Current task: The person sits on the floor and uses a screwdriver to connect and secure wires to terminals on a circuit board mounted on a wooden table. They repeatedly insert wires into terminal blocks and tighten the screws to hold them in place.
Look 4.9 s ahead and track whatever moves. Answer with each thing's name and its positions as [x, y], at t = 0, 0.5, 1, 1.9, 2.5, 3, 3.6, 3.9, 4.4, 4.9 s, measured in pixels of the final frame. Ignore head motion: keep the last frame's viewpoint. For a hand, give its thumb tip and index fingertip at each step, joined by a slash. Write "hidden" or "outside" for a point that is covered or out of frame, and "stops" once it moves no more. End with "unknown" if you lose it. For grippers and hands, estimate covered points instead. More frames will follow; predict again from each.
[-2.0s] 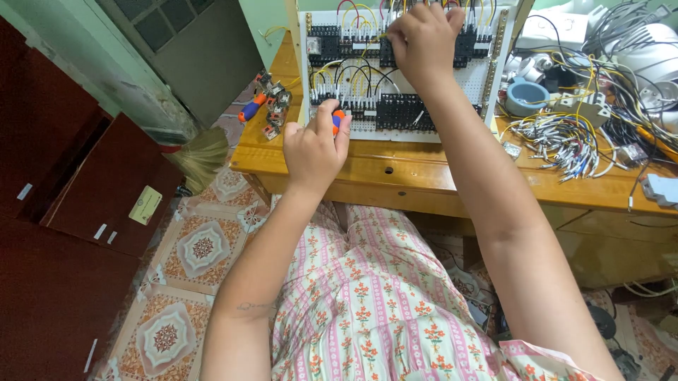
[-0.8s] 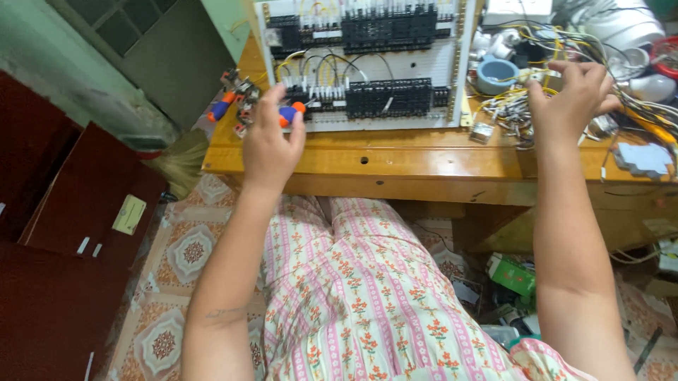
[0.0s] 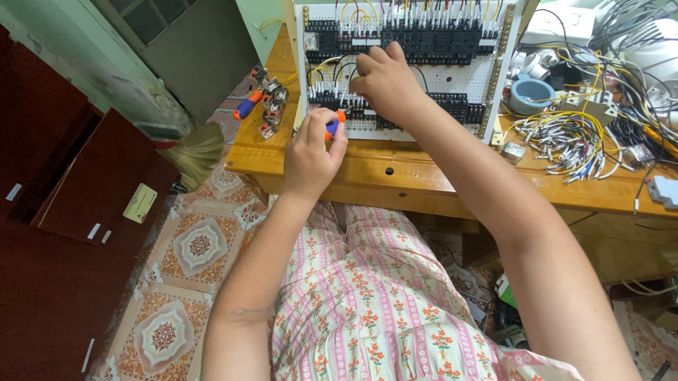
orange and blue screwdriver: [336, 123] [350, 126] [340, 125] [346, 128] [338, 131] [341, 129] [345, 125] [348, 118] [347, 125] [344, 126]
jumper wire with white ends: [353, 80] [342, 73] [340, 68] [477, 50] [546, 101] hidden hidden hidden hidden hidden
left hand: [342, 128]/[334, 117] [349, 141]/[354, 126] [346, 133]/[338, 115] [350, 138]/[348, 117] [340, 139]/[339, 121] [343, 135]/[342, 123] [349, 136]/[347, 114] [355, 118]/[344, 107] [357, 137]/[342, 96] [350, 135]/[337, 103]
right hand: [366, 86]/[359, 95] [360, 100]/[352, 93] [364, 87]/[353, 85] [488, 47]/[486, 42] [552, 104]/[550, 99] [451, 60]/[449, 59] [375, 90]/[367, 103] [371, 93]/[362, 103] [361, 95]/[355, 100] [362, 90]/[357, 93]

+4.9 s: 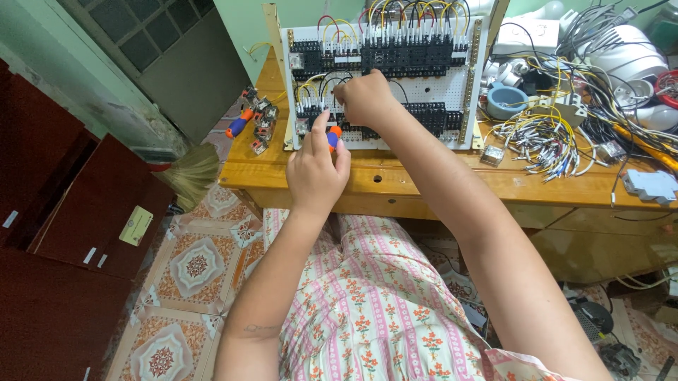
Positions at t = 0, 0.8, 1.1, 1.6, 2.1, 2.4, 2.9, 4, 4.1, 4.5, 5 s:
orange and blue screwdriver: [334, 135] [332, 138] [332, 139] [333, 139] [338, 139] [345, 140] [350, 140] [350, 121] stops
left hand: [340, 144]/[326, 114] [335, 148]/[324, 119] [337, 148]/[325, 121] [338, 149]/[329, 122] [339, 150]/[337, 120] [346, 151]/[342, 125] [353, 147]/[343, 125] [351, 133]/[348, 121] stops
right hand: [350, 103]/[346, 106] [355, 89]/[347, 86] [362, 90]/[358, 91] [389, 89]/[384, 89] [364, 104]/[367, 103] [365, 106]/[367, 103] [364, 99]/[366, 98] [361, 102]/[362, 98] stops

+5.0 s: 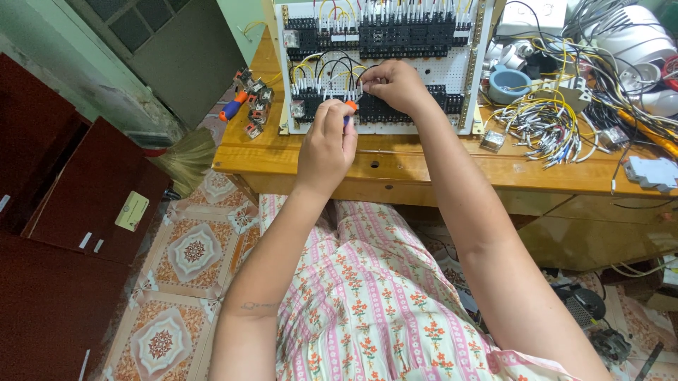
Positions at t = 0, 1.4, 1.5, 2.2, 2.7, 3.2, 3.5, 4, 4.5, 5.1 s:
orange and blue screwdriver: [350, 110] [350, 105] [351, 105] [351, 107] [275, 102] [278, 119] [261, 120] [266, 122] stops
left hand: [351, 123]/[351, 113] [364, 104]/[340, 75] [364, 109]/[343, 62] [360, 109]/[346, 93] [270, 119]/[260, 102] [282, 136]/[277, 111] [258, 114]/[271, 124] [265, 119]/[278, 128] stops
right hand: [362, 86]/[360, 82] [358, 81]/[358, 78] [359, 82]/[358, 79] [358, 81]/[360, 78] [358, 80]/[360, 79] [360, 80]/[362, 77] [360, 81]/[361, 80] [369, 75]/[370, 77] [503, 96]/[502, 92] [523, 113]/[540, 97]

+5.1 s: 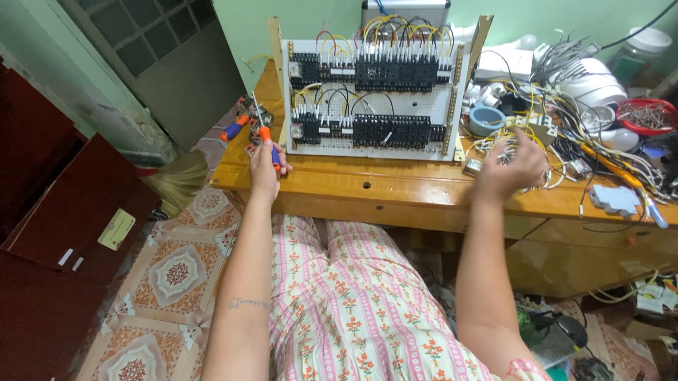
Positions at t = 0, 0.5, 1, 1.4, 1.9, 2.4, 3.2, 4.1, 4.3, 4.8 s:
orange and blue screwdriver: [268, 143] [272, 143] [271, 143] [273, 140] [276, 140] [279, 145] [330, 141] hidden hidden [354, 138]
long black jumper wire: [382, 94] [382, 94] [382, 94] [377, 94] [362, 94] [365, 93] stops
left hand: [268, 139]/[280, 149] [270, 141]/[282, 150] [270, 140]/[282, 149] [276, 142]/[284, 141] [282, 147]/[282, 134] [285, 154]/[281, 138] [338, 144]/[328, 134] [357, 150]/[359, 137] [369, 134]/[355, 119] [355, 145]/[352, 124]
right hand: [502, 143]/[515, 130] [372, 117]/[375, 102] [370, 123]/[375, 114] [367, 111]/[367, 104] [355, 113]/[359, 114] [353, 112]/[357, 113] [352, 114]/[359, 116] [354, 109]/[356, 111] stops

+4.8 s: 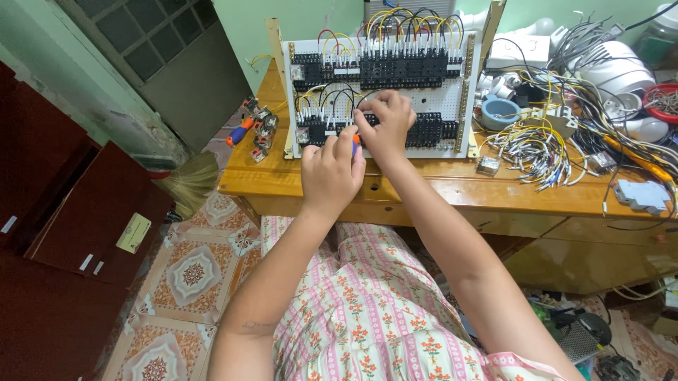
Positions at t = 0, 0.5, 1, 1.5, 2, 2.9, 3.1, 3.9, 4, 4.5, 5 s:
orange and blue screwdriver: [356, 142] [349, 141] [350, 143] [345, 143] [325, 152] [337, 146] [340, 146] [347, 144] [347, 144] [325, 161] [312, 147]
long black jumper wire: [371, 93] [528, 112] [542, 128] hidden hidden hidden hidden hidden hidden hidden hidden
short black jumper wire: [343, 91] [343, 91] [343, 91] [343, 91] [343, 91] [341, 90] [340, 90] [342, 90] [344, 90] [370, 83] [336, 85]
left hand: [358, 149]/[354, 128] [354, 146]/[347, 126] [355, 150]/[350, 132] [348, 150]/[346, 132] [330, 160]/[318, 147] [341, 153]/[336, 139] [344, 152]/[341, 139] [358, 146]/[345, 134] [358, 147]/[340, 124] [328, 170]/[319, 158] [317, 156]/[307, 142]
right hand: [357, 112]/[362, 111] [529, 108]/[526, 114] [540, 124]/[532, 130] [478, 100]/[479, 101] [357, 110]/[353, 106] [351, 114]/[359, 102] [350, 114]/[357, 104] [351, 106]/[360, 99] [350, 105]/[361, 97] [381, 81]/[386, 70] [352, 90]/[348, 85]

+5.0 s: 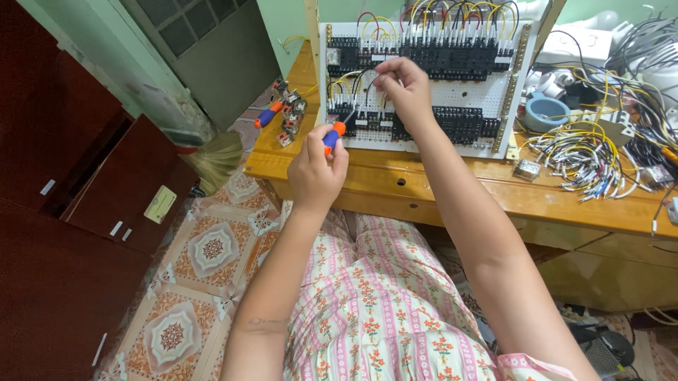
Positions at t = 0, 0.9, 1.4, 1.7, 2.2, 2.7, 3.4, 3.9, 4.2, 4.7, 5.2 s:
orange and blue screwdriver: [335, 134] [342, 126] [340, 127] [339, 127] [338, 127] [333, 131] [332, 131] [364, 130] [367, 135] stops
short black jumper wire: [366, 71] [356, 74] [350, 79] [346, 76] [544, 101] [606, 130] [600, 125] hidden hidden hidden hidden
left hand: [339, 144]/[330, 129] [346, 130]/[339, 108] [349, 126]/[336, 111] [351, 129]/[330, 106] [347, 134]/[327, 105] [343, 138]/[327, 109] [341, 138]/[330, 114] [368, 138]/[365, 130] [369, 142]/[369, 136] [373, 147]/[380, 142] [382, 141]/[370, 129]
right hand: [382, 76]/[378, 72] [349, 93]/[355, 87] [345, 95]/[354, 99] [343, 85]/[351, 89] [542, 96]/[541, 111] [602, 126]/[596, 134] [592, 123]/[605, 125] [499, 98]/[497, 88] [394, 103]/[389, 99] [379, 109]/[388, 98] [382, 110]/[388, 98]

